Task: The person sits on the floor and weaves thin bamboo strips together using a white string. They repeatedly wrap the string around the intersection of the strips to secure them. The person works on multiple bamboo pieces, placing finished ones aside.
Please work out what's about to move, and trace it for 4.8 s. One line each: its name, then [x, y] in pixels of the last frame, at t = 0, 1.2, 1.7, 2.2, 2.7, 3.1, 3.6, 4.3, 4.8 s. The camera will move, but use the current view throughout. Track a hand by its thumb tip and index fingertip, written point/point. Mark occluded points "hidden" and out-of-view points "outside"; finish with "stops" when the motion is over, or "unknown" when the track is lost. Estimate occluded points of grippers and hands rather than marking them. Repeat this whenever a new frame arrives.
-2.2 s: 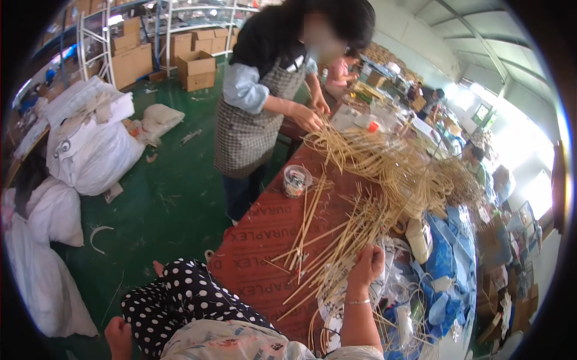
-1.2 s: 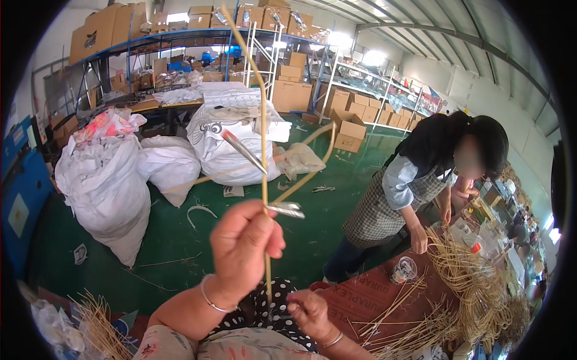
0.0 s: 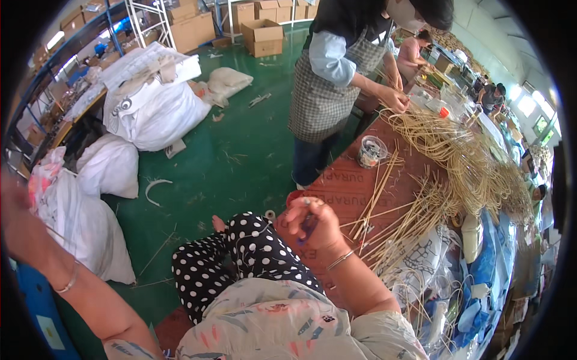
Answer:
bent bamboo strip frame: hidden [261, 291] [263, 291] [262, 282] [269, 295] [266, 287] [241, 252] [252, 251] [262, 250]
metal clip with red tip: hidden [272, 276] [272, 276] [275, 266] [268, 284] [277, 271] [330, 230] [342, 202] [342, 202]
small dark thread snips: [307, 225] [278, 279] [282, 261] [283, 268] [285, 294] [286, 287] hidden hidden hidden
white string: hidden [266, 328] [266, 327] [271, 327] [276, 333] [273, 332] hidden hidden [252, 301]
left hand: [41, 178]/[44, 180] [242, 298]/[240, 298] [242, 299]/[240, 299] [243, 293]/[242, 295] [247, 305]/[243, 305] [245, 303]/[243, 303] [225, 270]/[224, 269] [280, 356]/[296, 344] [239, 270]/[231, 257]
right hand: [313, 204]/[296, 206] [269, 255]/[273, 274] [272, 262]/[271, 274] [278, 243]/[274, 261] [260, 269]/[266, 290] [284, 242]/[279, 260] [336, 228]/[337, 224] [317, 359]/[300, 358] [248, 278]/[243, 270]

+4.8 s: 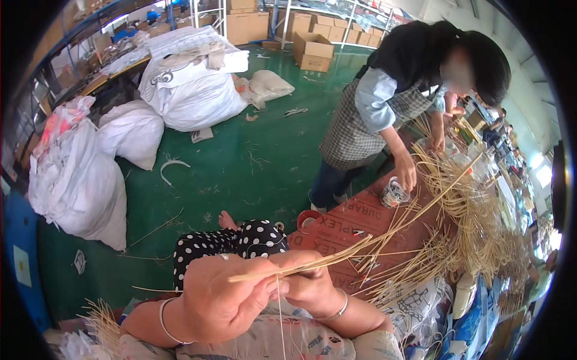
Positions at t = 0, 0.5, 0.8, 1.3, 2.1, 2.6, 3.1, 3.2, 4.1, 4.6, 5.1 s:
bent bamboo strip frame: [302, 268] [286, 279] [285, 286] [277, 274] [244, 216] [271, 314] [248, 224] [249, 224] [265, 239] [265, 293] [258, 258]
small dark thread snips: hidden hidden hidden hidden [250, 296] [252, 287] [254, 280] hidden hidden hidden hidden
white string: [280, 315] [273, 320] [270, 325] [264, 320] [272, 330] [278, 337] [247, 290] [234, 258] [258, 293] [260, 300] [261, 308]
left hand: [277, 284]/[277, 271] [261, 287]/[267, 282] [263, 294]/[264, 290] [250, 282]/[250, 274] [209, 239]/[213, 231] [240, 310]/[239, 302] [228, 241]/[228, 236] [229, 242]/[229, 235] [240, 251]/[239, 245] [233, 293]/[235, 287] [237, 268]/[240, 260]
right hand: [276, 291]/[273, 282] [283, 316]/[283, 297] [272, 290]/[264, 275] [262, 267]/[260, 268] [229, 306]/[245, 300] [252, 328]/[252, 314] [233, 277]/[243, 279] [240, 298]/[247, 302] [243, 253]/[243, 250] outside [243, 266]/[239, 260]

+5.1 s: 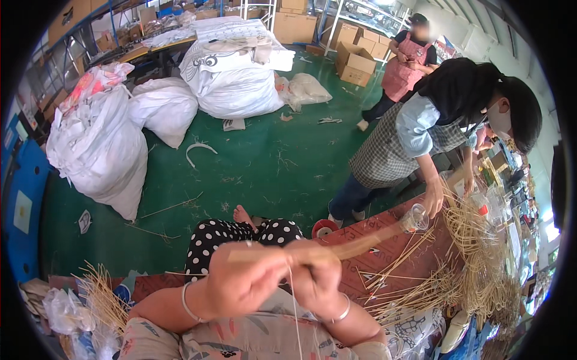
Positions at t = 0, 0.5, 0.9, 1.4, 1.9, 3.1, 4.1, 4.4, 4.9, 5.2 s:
bent bamboo strip frame: [302, 256] [289, 225] [294, 237] [298, 236] [294, 227] [295, 232] [304, 252] [310, 245] [186, 277] [319, 317]
small dark thread snips: hidden [282, 293] [295, 262] [295, 255] [290, 247] [318, 262] [358, 244] [350, 250] stops
white string: [295, 306] [268, 299] [277, 302] [281, 305] [289, 297] [286, 296] [313, 284] [315, 281] [319, 306] [321, 323]
left hand: [279, 264]/[286, 256] [265, 247]/[271, 237] [274, 254]/[282, 245] [279, 256]/[287, 244] [274, 249]/[282, 238] [273, 252]/[278, 243] [284, 268]/[285, 259] [296, 260]/[297, 248] [300, 348]/[311, 337] [301, 322]/[306, 314]
right hand: [282, 262]/[282, 256] [274, 302]/[266, 300] [286, 273]/[292, 253] [286, 259]/[299, 242] [286, 254]/[298, 236] [305, 265]/[321, 248] [335, 244]/[340, 242] [324, 249]/[332, 246] outside [326, 297]/[325, 294]

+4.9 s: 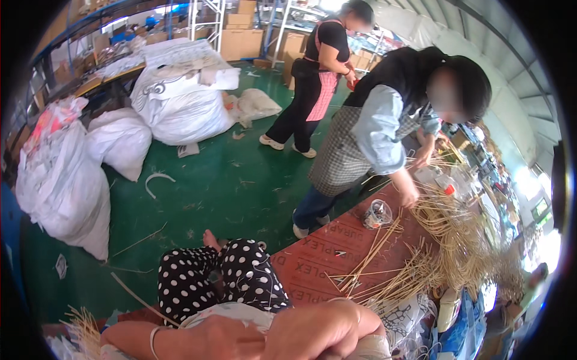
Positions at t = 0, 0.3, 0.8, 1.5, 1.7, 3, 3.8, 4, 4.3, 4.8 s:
bent bamboo strip frame: [149, 306] [275, 331] [254, 287] [257, 300] [260, 304] [161, 273] [259, 310] [248, 331] [242, 285] [233, 260]
small dark thread snips: [300, 265] [300, 266] [300, 268] [332, 293] [272, 288] hidden hidden hidden hidden hidden
white string: [282, 320] [284, 338] [263, 334] [274, 340] [276, 340] hidden [299, 322] [289, 346] [266, 327] [252, 308]
left hand: outside/[274, 350] [260, 337]/[262, 330] [238, 298]/[236, 289] [236, 310]/[240, 307] [241, 312]/[246, 310] [147, 288]/[145, 283] [231, 309]/[235, 303] [226, 330]/[230, 321] [224, 301]/[222, 292] [213, 273]/[214, 270]
right hand: outside [273, 313]/[273, 310] [290, 257]/[288, 251] [329, 304]/[321, 265] [264, 297]/[252, 269] outside outside outside/[249, 348] [234, 298]/[229, 294] [234, 345]/[235, 339]

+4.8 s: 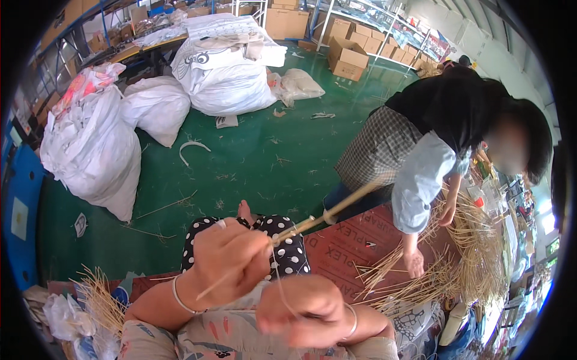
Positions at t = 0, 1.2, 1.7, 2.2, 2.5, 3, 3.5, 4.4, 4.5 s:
bent bamboo strip frame: [287, 236] [275, 235] [287, 246] [287, 234] [279, 238] [85, 275] hidden hidden hidden
small dark thread snips: hidden [318, 270] [287, 257] [315, 241] [320, 229] [343, 253] [355, 266] hidden hidden
white string: [280, 288] [269, 302] [277, 302] hidden hidden hidden [291, 261] stops
left hand: [261, 247]/[265, 244] [256, 248]/[263, 241] [270, 258]/[278, 252] [273, 250]/[278, 243] [252, 264]/[254, 255] [91, 280]/[95, 281] [112, 270]/[110, 268] [171, 241]/[169, 236] [173, 240]/[171, 236]
right hand: [279, 328]/[279, 321] [290, 281]/[306, 246] [298, 259]/[299, 241] [295, 251]/[301, 234] [300, 232]/[304, 230] [333, 220]/[333, 218] [350, 266]/[355, 262] [399, 311]/[399, 315] [400, 312]/[399, 314]

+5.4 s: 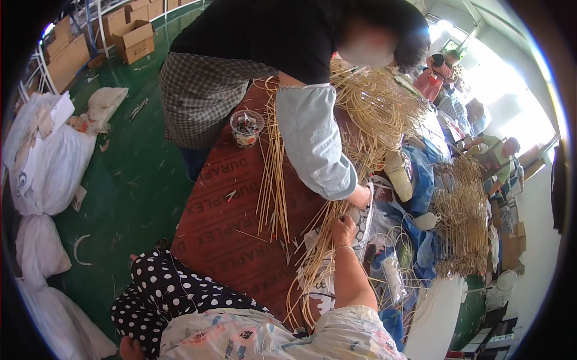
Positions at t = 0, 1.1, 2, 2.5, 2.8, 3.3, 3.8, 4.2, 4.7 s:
bunch of bamboo strips: [273, 180] [272, 173] [278, 178] [278, 178] [277, 187] [280, 189] [279, 194] [271, 188] [271, 188]
single bamboo strip: hidden hidden [203, 180] [214, 206] [196, 191] [196, 191] [196, 191] [196, 191] [199, 185]
right hand: [337, 219]/[341, 220] [267, 208]/[272, 206] [208, 202]/[213, 194] [238, 216]/[240, 211] [276, 198]/[282, 196] [291, 193]/[293, 196] [293, 192]/[296, 196] [292, 200]/[297, 200] [221, 186]/[231, 188]

